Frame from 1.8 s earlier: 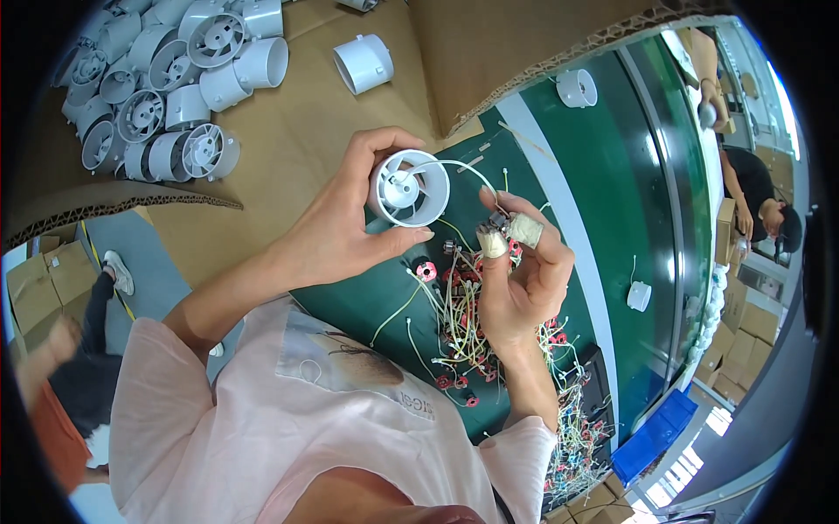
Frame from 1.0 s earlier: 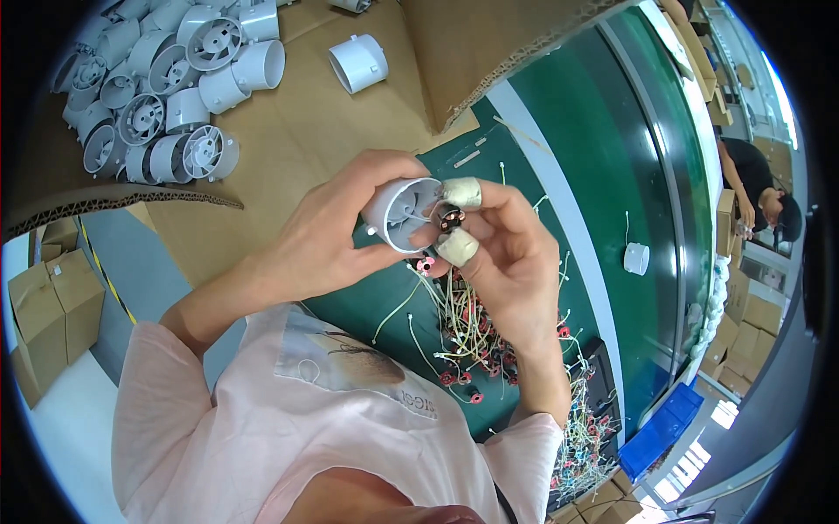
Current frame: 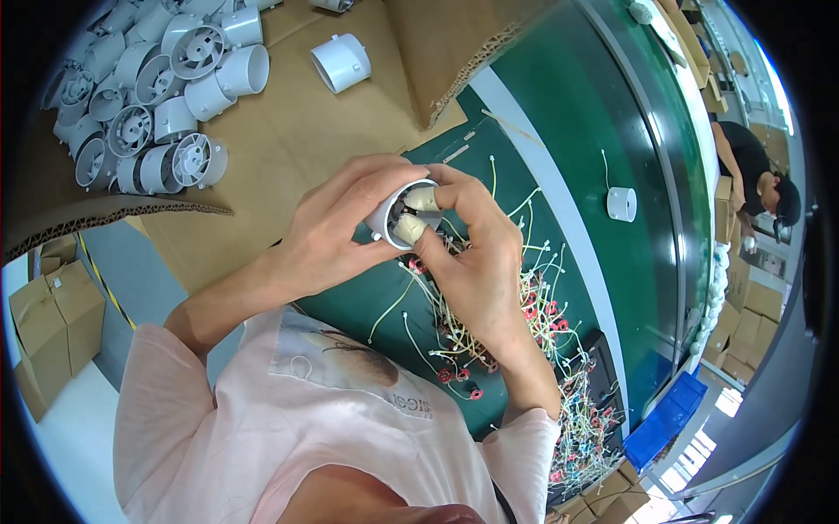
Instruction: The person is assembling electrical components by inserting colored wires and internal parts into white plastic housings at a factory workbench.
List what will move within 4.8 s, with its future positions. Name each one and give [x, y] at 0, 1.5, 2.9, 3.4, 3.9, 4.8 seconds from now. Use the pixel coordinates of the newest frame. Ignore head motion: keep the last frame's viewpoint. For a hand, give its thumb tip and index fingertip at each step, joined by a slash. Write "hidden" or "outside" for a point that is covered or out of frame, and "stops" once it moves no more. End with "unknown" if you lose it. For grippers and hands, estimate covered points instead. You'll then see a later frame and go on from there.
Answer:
white plastic fan housing: [404, 214] [605, 159] [605, 159] hidden hidden hidden
white plastic fan housing: [341, 63] [371, 170] [354, 191] [356, 237] [390, 205] [396, 210]
small motor stator with wire: [408, 214] [608, 161] hidden hidden hidden hidden
small motor stator with wire: hidden [511, 224] [417, 263] [439, 266] [422, 201] [399, 207]
left hand: [404, 232]/[424, 164] [342, 184]/[379, 138] [344, 230]/[381, 156] [327, 271]/[382, 208] [383, 240]/[395, 148] [395, 232]/[407, 167]
right hand: [420, 221]/[432, 196] [503, 245]/[504, 211] [434, 284]/[418, 264] [488, 261]/[430, 255] [419, 219]/[420, 179] [419, 214]/[411, 185]

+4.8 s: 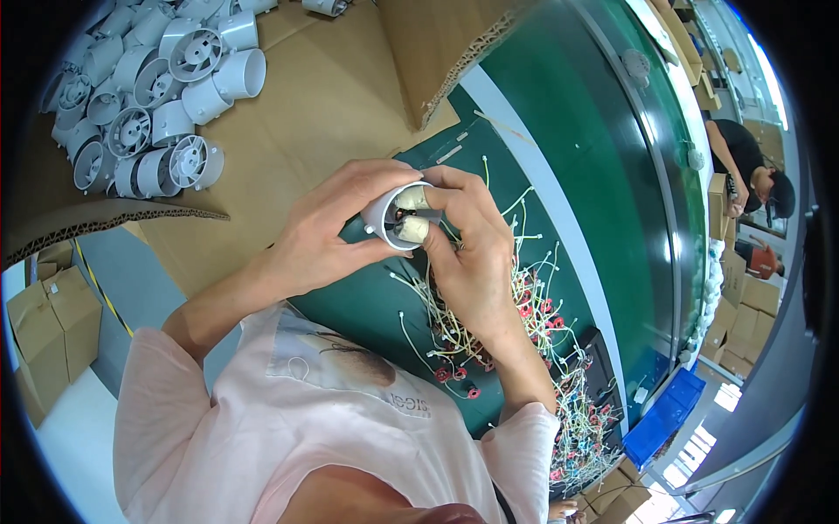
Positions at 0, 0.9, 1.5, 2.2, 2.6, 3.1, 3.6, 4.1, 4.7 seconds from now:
white plastic fan housing: [400, 216] [606, 133] [606, 133] [606, 133] [606, 133] hidden hidden hidden hidden
white plastic fan housing: hidden hidden [340, 158] [386, 215] [378, 205] [375, 205] [374, 203] [365, 191] [386, 206]
white plastic fan housing: hidden [245, 38] [368, 89] [339, 82] stops
white plastic fan housing: hidden [288, 79] [276, 122] [276, 130] stops
small motor stator with wire: hidden hidden [529, 239] [577, 205] [532, 194] [510, 188] [485, 177] [454, 188] [402, 214]
left hand: [401, 239]/[414, 176] [287, 107]/[300, 70] [336, 175]/[367, 118] [388, 258]/[411, 176] [377, 242]/[402, 165] [375, 247]/[402, 171] [373, 249]/[400, 167] [381, 239]/[392, 157] [390, 237]/[405, 161]
right hand: [424, 222]/[417, 194] [427, 248]/[417, 229] [525, 260]/[525, 209] [592, 228]/[579, 174] [535, 215]/[536, 162] [506, 207]/[509, 157] [483, 190]/[481, 150] [450, 198]/[447, 160] [421, 227]/[416, 192]

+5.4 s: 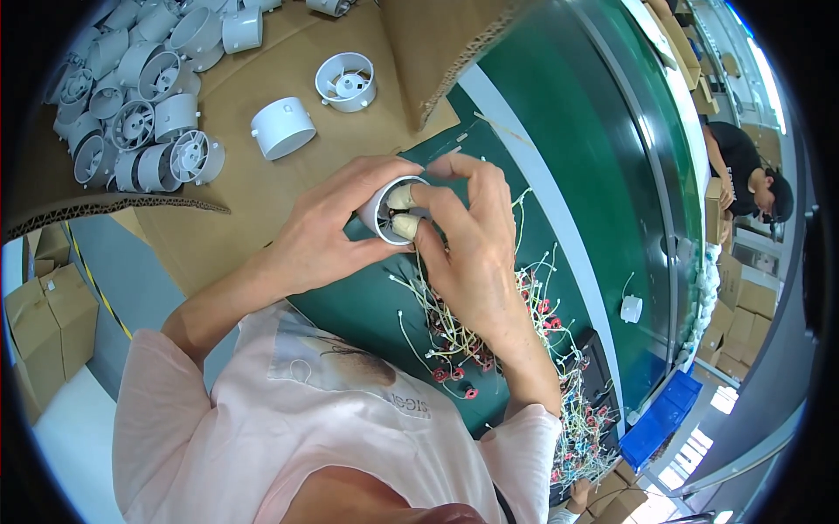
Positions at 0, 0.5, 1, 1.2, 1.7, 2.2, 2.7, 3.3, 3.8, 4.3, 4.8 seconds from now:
white plastic fan housing: [396, 210] [428, 194] [586, 141] [586, 141] [586, 141] [586, 141] [586, 141] [586, 141] hidden hidden hidden
white plastic fan housing: [346, 83] [346, 83] [380, 127] [398, 165] [406, 189] [401, 209] [398, 211] [408, 237] [410, 236] [414, 225] [427, 226]
white plastic fan housing: [283, 128] [283, 128] [279, 134] [296, 140] [297, 148] [311, 166] stops
small motor stator with wire: [397, 212] [442, 193] hidden hidden hidden hidden hidden hidden hidden hidden hidden
small motor stator with wire: hidden hidden hidden hidden [519, 189] [566, 241] [540, 228] [556, 198] [488, 178] [425, 231] [466, 229]
left hand: [403, 238]/[416, 166] [408, 214]/[417, 140] [362, 156]/[370, 134] [367, 180]/[382, 164] [369, 204]/[408, 158] [391, 252]/[416, 174] [387, 239]/[410, 161] [399, 279]/[440, 202] [393, 277]/[436, 206] [397, 260]/[435, 184] [414, 255]/[452, 188]
right hand: [430, 217]/[421, 188] [452, 202]/[445, 175] [492, 255]/[481, 232] [462, 262]/[447, 242] [534, 184]/[511, 170] [584, 254]/[551, 211] [558, 244]/[527, 194] [565, 220]/[549, 163] [498, 191]/[484, 145] [431, 242]/[432, 210] [463, 245]/[470, 209]

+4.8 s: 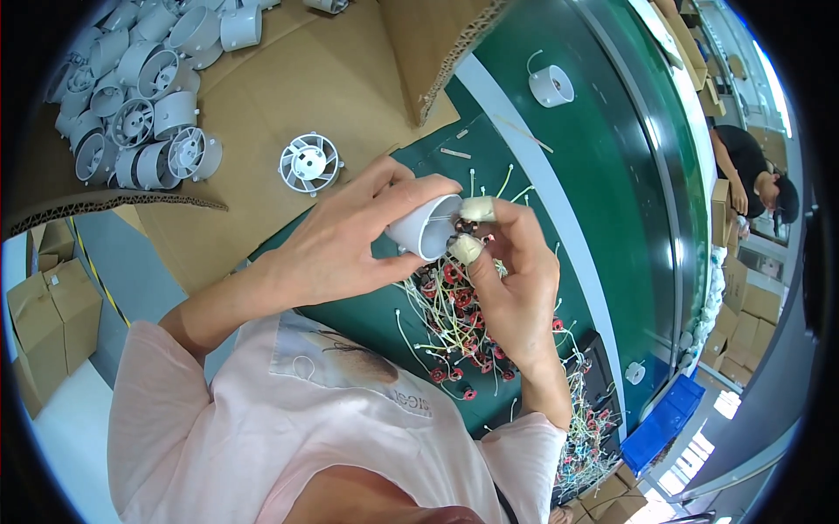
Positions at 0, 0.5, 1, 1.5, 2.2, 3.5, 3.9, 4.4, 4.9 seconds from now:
white plastic fan housing: [426, 225] [424, 233] [428, 234] [466, 213] [594, 174] [594, 174] [594, 174] [594, 174] hidden
white plastic fan housing: [309, 164] [309, 164] [309, 164] [309, 164] [366, 169] [405, 195] [404, 195] [403, 194] [405, 219]
small motor stator with wire: [465, 229] [438, 240] [434, 236] [474, 215] [601, 175] [601, 175] [601, 175] hidden hidden
small motor stator with wire: hidden hidden hidden hidden hidden [509, 241] [505, 248] [511, 252] [448, 224]
left hand: [413, 254]/[453, 187] [413, 263]/[452, 198] [421, 260]/[450, 199] [459, 246]/[487, 184] [369, 193]/[386, 140] [404, 234]/[415, 156] unknown
right hand: [463, 245]/[470, 208] [452, 249]/[449, 220] [454, 246]/[450, 217] [486, 219]/[487, 194] [432, 239]/[421, 215] [530, 260]/[508, 219] [527, 268]/[506, 225] [518, 262]/[505, 230] [457, 240]/[445, 200]

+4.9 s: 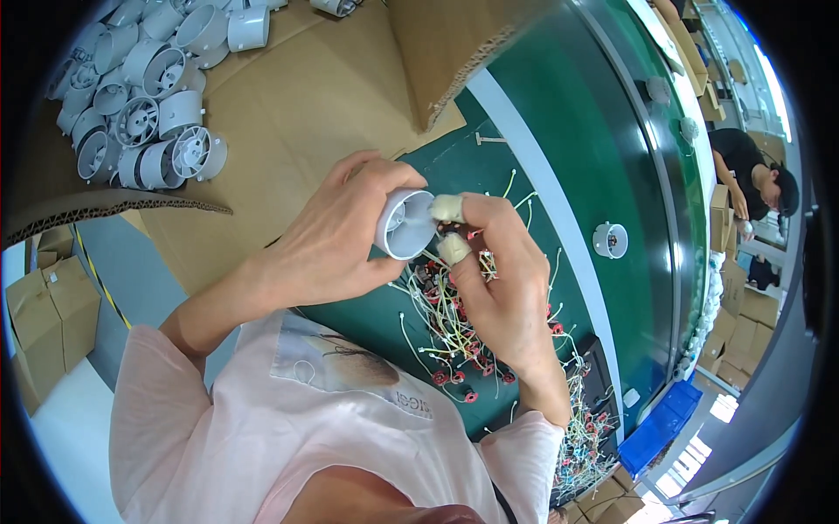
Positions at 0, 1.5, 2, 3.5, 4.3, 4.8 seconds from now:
white plastic fan housing: [405, 224] [451, 224] [619, 206] [580, 124] stops
white plastic fan housing: hidden hidden hidden [375, 142] [375, 170] [383, 180]
small motor stator with wire: [447, 229] [466, 224] hidden hidden hidden hidden
small motor stator with wire: hidden hidden hidden [480, 274] [484, 232] [471, 212]
left hand: [400, 248]/[421, 183] [434, 250]/[454, 178] outside [366, 175]/[391, 141] [373, 201]/[385, 135] [379, 208]/[390, 139]
right hand: [456, 245]/[445, 206] [472, 234]/[476, 205] [605, 236]/[612, 218] [492, 291]/[469, 250] [488, 237]/[472, 200] [478, 219]/[462, 190]

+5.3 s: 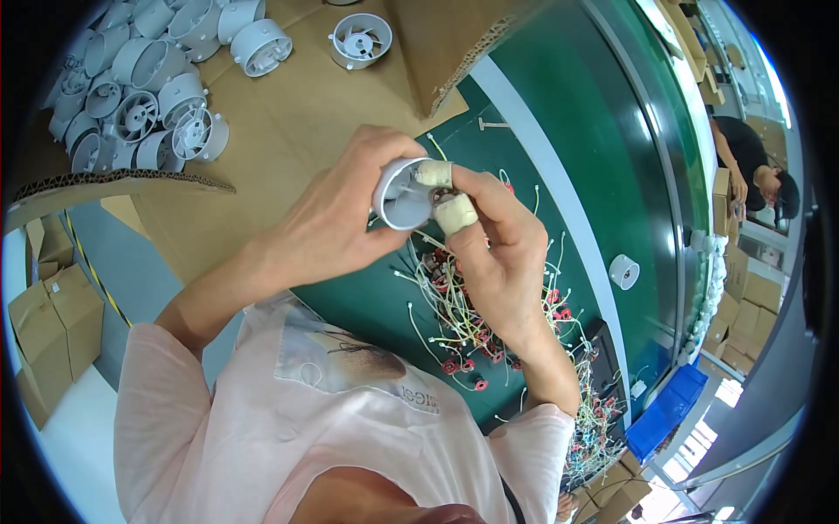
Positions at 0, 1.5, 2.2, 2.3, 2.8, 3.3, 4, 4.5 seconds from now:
white plastic fan housing: [405, 194] [418, 195] [593, 164] [593, 164] [593, 164] [593, 164] [593, 164] hidden
white plastic fan housing: [361, 41] [361, 41] [377, 147] [383, 153] [376, 165] [376, 167] [407, 208] [407, 206]
small motor stator with wire: [443, 195] [426, 194] [595, 165] [595, 165] [595, 165] [595, 165] [595, 165] hidden
small motor stator with wire: hidden hidden hidden hidden [497, 194] [612, 204] [543, 182] [510, 192]
left hand: [403, 218]/[423, 150] [424, 223]/[440, 155] [364, 163]/[373, 129] [370, 175]/[382, 138] [371, 192]/[388, 130] [370, 206]/[410, 136] [397, 253]/[439, 179] [397, 249]/[437, 178]
right hand: [439, 214]/[434, 174] [444, 212]/[440, 179] [521, 220]/[520, 204] [493, 229]/[493, 208] [501, 213]/[490, 181] [606, 212]/[616, 169] [558, 207]/[557, 150] [513, 215]/[515, 165]

